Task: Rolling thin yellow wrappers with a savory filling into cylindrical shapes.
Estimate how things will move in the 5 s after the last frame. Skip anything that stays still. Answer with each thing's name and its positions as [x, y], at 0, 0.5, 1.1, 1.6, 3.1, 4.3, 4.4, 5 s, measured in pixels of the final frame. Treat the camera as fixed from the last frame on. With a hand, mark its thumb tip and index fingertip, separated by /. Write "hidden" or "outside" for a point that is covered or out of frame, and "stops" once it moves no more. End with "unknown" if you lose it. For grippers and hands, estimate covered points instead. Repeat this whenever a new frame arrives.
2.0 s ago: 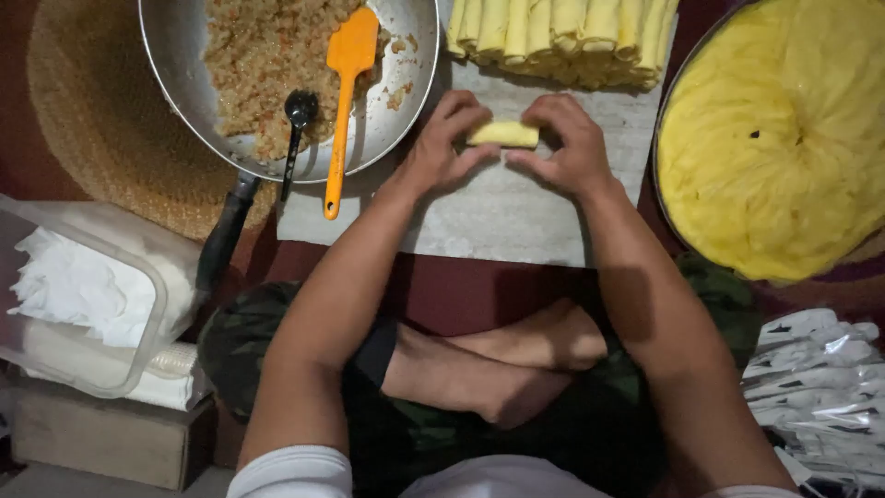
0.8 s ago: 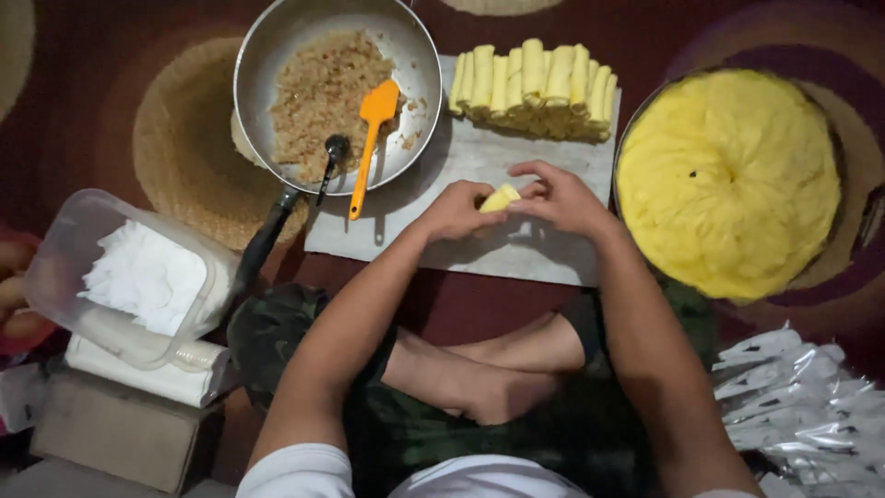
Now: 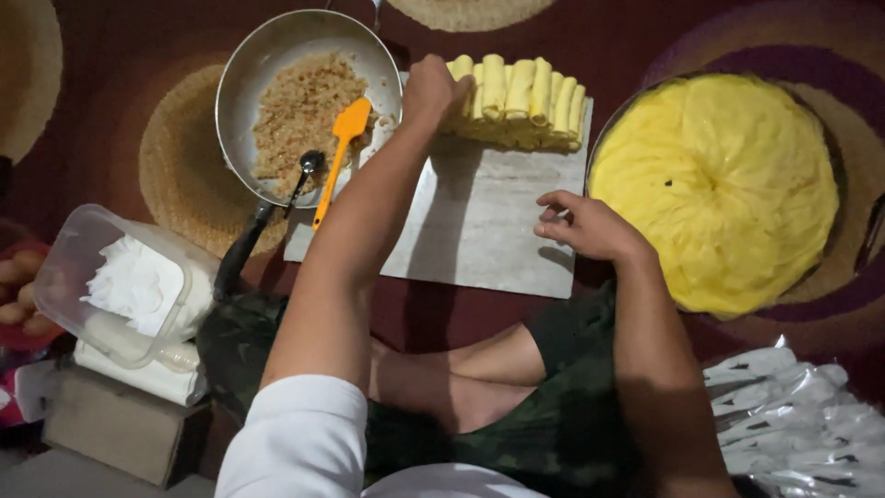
thin yellow wrapper: hidden hidden hidden [714, 141] [736, 129] [821, 209] [666, 218] [443, 277]
left hand: [466, 82]/[443, 85] [485, 108]/[473, 106] [537, 259]/[541, 232] [538, 257]/[538, 229] [539, 258]/[540, 229] [513, 242]/[518, 217] [484, 244]/[488, 207] [418, 284]/[424, 267]
right hand: [543, 230]/[544, 207] [598, 223]/[601, 229] [708, 141]/[706, 141] [684, 114]/[684, 121] [792, 122]/[797, 117] [869, 191]/[884, 175] [736, 205]/[735, 182] [473, 247]/[470, 232]

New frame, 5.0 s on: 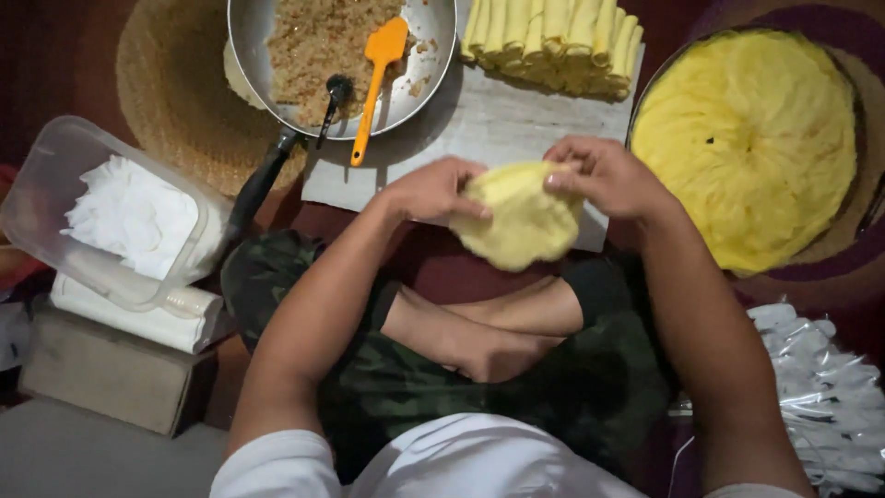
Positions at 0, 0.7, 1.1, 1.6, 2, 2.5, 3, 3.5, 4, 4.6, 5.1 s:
thin yellow wrapper: [516, 213] [509, 158] [512, 159] [511, 158] [495, 160] stops
black plastic spoon: [332, 105] [332, 105] [332, 105] [332, 105] [332, 105] [332, 105] [332, 105] [332, 102] outside [349, 21] [320, 60]
left hand: [486, 219]/[491, 203] [468, 189]/[467, 199] [468, 212]/[470, 199] [497, 221]/[491, 218] [487, 247]/[478, 243] [568, 389]/[555, 360] [250, 79]/[240, 72] [307, 147]/[280, 146] [280, 155]/[288, 156] [281, 160]/[290, 162] [280, 162]/[292, 163]
right hand: [553, 183]/[549, 168] [537, 213]/[528, 202] [547, 219]/[547, 216] [547, 225]/[555, 220] [548, 228]/[540, 213] [559, 196]/[559, 180] [521, 160]/[518, 151] [307, 94]/[320, 96] [368, 7]/outside [349, 32]/[340, 23] [320, 67]/[313, 56]

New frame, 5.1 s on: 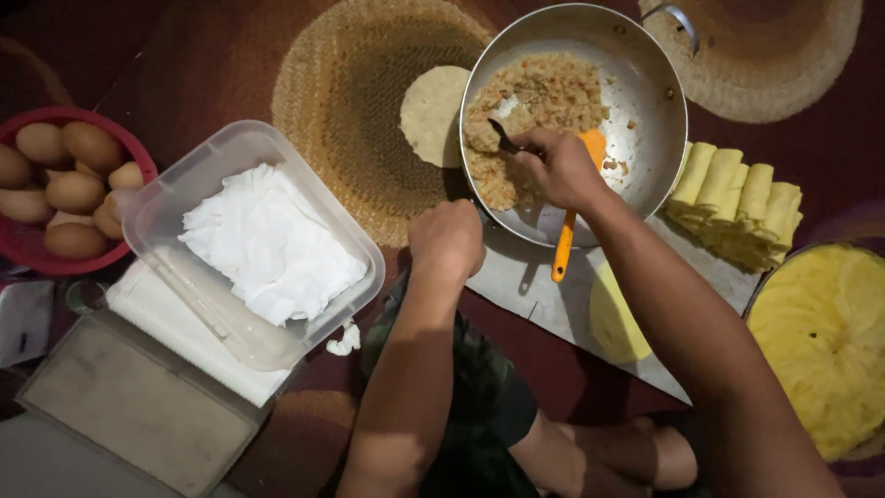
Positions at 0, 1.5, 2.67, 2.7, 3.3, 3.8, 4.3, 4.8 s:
thin yellow wrapper: [618, 313] [661, 293] [637, 285] [638, 283] [633, 283] [639, 283] stops
black plastic spoon: [509, 144] [652, 319] [644, 315] [645, 314] [651, 323] [645, 322] stops
left hand: [458, 245]/[465, 248] [661, 321]/[674, 319] [614, 324]/[615, 321] [612, 324]/[612, 322] [607, 327]/[612, 316] [617, 341]/[636, 324] [619, 343]/[644, 328] [620, 347]/[645, 332]
right hand: [521, 159]/[514, 144] [670, 343]/[668, 326] [667, 339]/[665, 323] [667, 340]/[665, 324] [676, 349]/[673, 333] [672, 349]/[669, 333] stops

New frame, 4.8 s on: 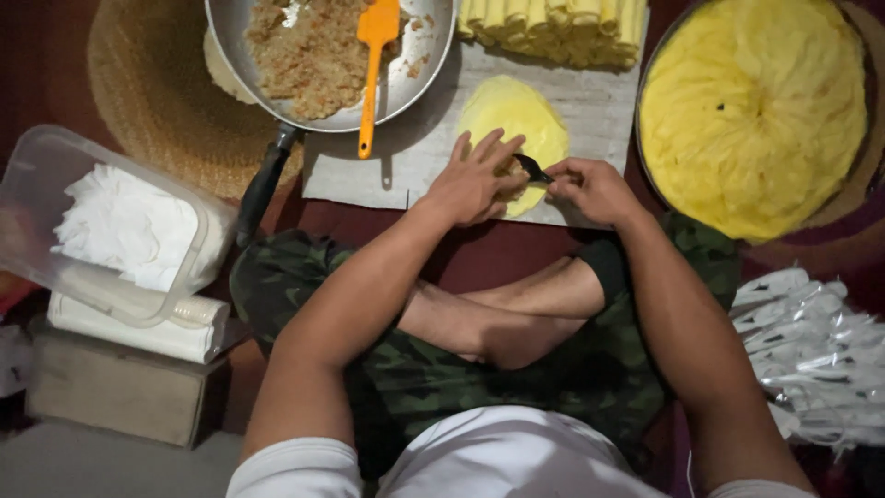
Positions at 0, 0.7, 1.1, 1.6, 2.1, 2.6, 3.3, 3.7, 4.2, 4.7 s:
thin yellow wrapper: [516, 138] [503, 143] [504, 144] [484, 164] [512, 148] [515, 150] [512, 140] stops
black plastic spoon: [543, 177] [549, 113] [427, 45] [338, 97] stops
left hand: [498, 207]/[519, 183] [488, 176]/[500, 141] [477, 192]/[481, 178] [488, 184]/[485, 166] [479, 191]/[479, 176] [483, 202]/[477, 209] [488, 167]/[485, 163] [480, 163]/[478, 156] [496, 190]/[496, 182] [490, 190]/[489, 181]
right hand: [551, 190]/[545, 176] [565, 125]/[551, 114] [436, 56]/[424, 34] [338, 86]/[341, 59] [541, 219]/[538, 203] [521, 214]/[526, 208] [529, 168]/[536, 167] [533, 173]/[532, 158] [516, 190]/[511, 166] [522, 194]/[517, 174]

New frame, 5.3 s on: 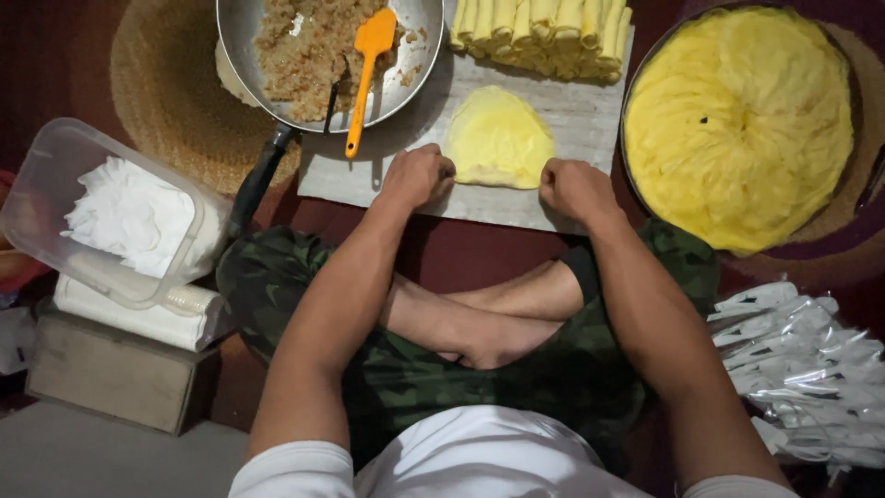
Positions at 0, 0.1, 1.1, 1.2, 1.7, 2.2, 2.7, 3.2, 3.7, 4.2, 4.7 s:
left hand: [450, 180]/[450, 178] [451, 177]/[449, 176] [450, 170]/[447, 174] [452, 170]/[449, 173] [472, 185]/[472, 179] [472, 184]/[478, 180] [482, 163]/[481, 154] [484, 149]/[466, 149] [487, 168]/[485, 159] [493, 157]/[480, 132] [486, 136]/[478, 125]
right hand: [542, 186]/[549, 184] [544, 178]/[551, 177] [514, 173]/[513, 160] [517, 170]/[517, 160] [513, 179]/[510, 159] [491, 192]/[476, 148] [493, 168]/[489, 130] [510, 182]/[526, 141] [510, 165]/[515, 148] [515, 132]/[519, 119] [512, 143]/[516, 117]

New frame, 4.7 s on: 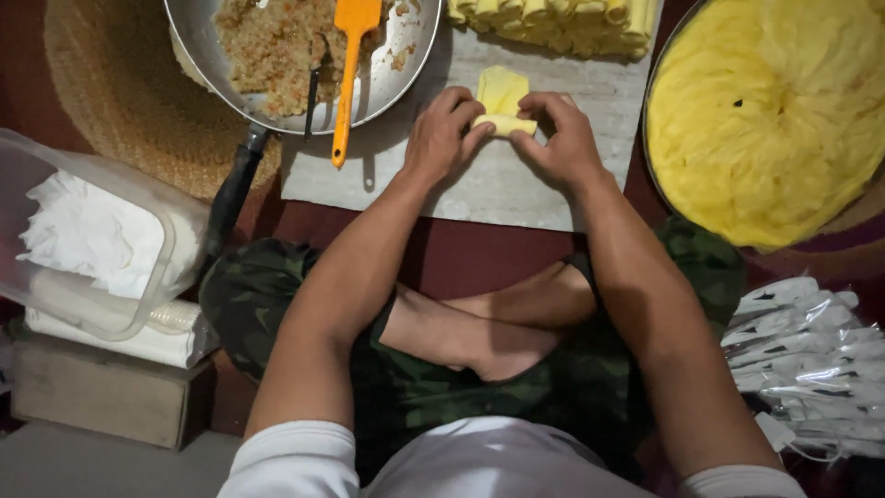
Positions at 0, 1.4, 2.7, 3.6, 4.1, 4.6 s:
thin yellow wrapper: [503, 111] [500, 99] [503, 112] [509, 114] [497, 45] outside
left hand: [488, 128]/[478, 114] [488, 115]/[491, 91] [485, 113]/[483, 116] [503, 136]/[509, 102] [520, 44]/[503, 32] outside
right hand: [518, 137]/[523, 107] [520, 96]/[520, 89] [515, 110]/[519, 100] [511, 125]/[520, 72] [651, 122]/[654, 92] [620, 149]/[618, 126]

